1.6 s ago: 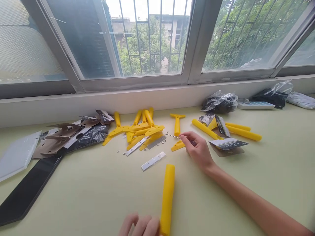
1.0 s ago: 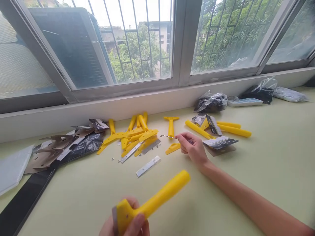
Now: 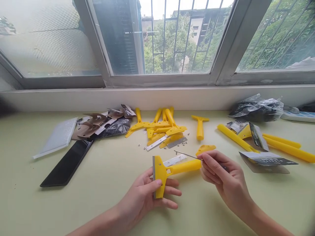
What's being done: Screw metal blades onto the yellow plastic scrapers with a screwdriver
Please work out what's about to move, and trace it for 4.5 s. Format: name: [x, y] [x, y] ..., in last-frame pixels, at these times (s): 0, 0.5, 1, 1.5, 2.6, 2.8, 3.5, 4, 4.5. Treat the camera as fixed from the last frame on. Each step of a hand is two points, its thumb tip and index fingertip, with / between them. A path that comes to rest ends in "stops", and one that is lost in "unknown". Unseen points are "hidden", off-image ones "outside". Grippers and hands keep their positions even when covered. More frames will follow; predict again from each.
yellow scraper with metal blade: [173, 170] [174, 172] [174, 173] [184, 191] [186, 207] [191, 202] [178, 175] [183, 178] [185, 179]
small screwdriver: [199, 159] [205, 151] [200, 150] [204, 160] [194, 187] [205, 163] [234, 152] [232, 152] [222, 161]
left hand: [166, 179]/[172, 171] [168, 181]/[172, 170] [169, 182]/[172, 170] [169, 207]/[174, 183] [162, 217]/[166, 212] [166, 210]/[164, 212] [169, 181]/[162, 188] [167, 185]/[168, 187] [167, 184]/[171, 179]
right hand: [205, 155]/[199, 158] [204, 149]/[203, 151] [194, 149]/[193, 151] [209, 153]/[205, 160] [192, 180]/[195, 192] [207, 157]/[205, 163] [226, 140]/[229, 153] [223, 141]/[226, 152] [221, 147]/[222, 160]

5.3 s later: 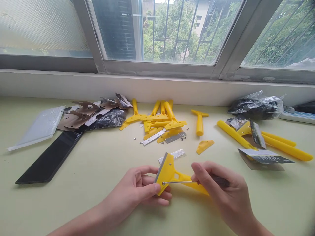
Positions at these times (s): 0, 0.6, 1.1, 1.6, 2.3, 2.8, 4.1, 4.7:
yellow scraper with metal blade: [179, 177] [179, 178] [178, 177] [178, 178] [179, 179] [170, 175] [168, 165] [163, 170]
small screwdriver: [196, 182] [195, 184] [194, 185] [196, 189] [196, 196] [188, 186] [168, 186] [174, 186]
left hand: [168, 185]/[165, 176] [168, 185]/[168, 178] [168, 185]/[168, 177] [168, 186]/[168, 178] [169, 188]/[170, 179] [172, 190]/[170, 180] [169, 195]/[165, 178] [170, 193]/[164, 174]
right hand: [193, 168]/[198, 186] [191, 172]/[196, 188] [193, 176]/[198, 190] [192, 177]/[196, 192] [197, 186]/[200, 205] [176, 170]/[189, 192] [161, 198]/[146, 206] [159, 200]/[182, 193]

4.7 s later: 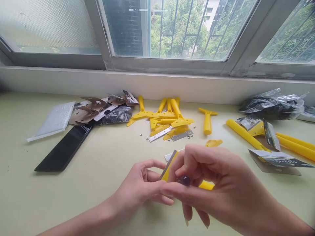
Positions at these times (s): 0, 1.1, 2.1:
small screwdriver: [184, 181] [180, 193] [180, 203]
right hand: [169, 194]/[193, 189] [166, 197]/[179, 203] [170, 218]/[179, 216]

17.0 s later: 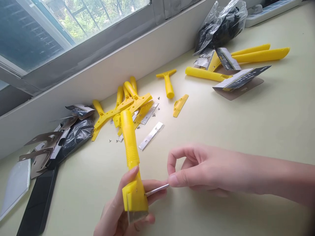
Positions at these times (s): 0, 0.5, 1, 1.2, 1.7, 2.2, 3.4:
yellow scraper with metal blade: [133, 170] [129, 166] [134, 179] [156, 143] [153, 141] [153, 141] [141, 138]
small screwdriver: [165, 187] [162, 179] [171, 137] [175, 120] [173, 115] [172, 119] hidden
folded cardboard packaging card: [45, 141] [45, 141] [45, 141] [45, 141] [17, 153] [127, 151] [175, 134]
left hand: [145, 209]/[135, 170] [137, 207]/[127, 165] [169, 229]/[135, 184] [56, 173]/[55, 159] outside [107, 156]/[104, 162] [191, 197]/[164, 146]
right hand: [163, 180]/[172, 178] [169, 173]/[181, 186] unknown

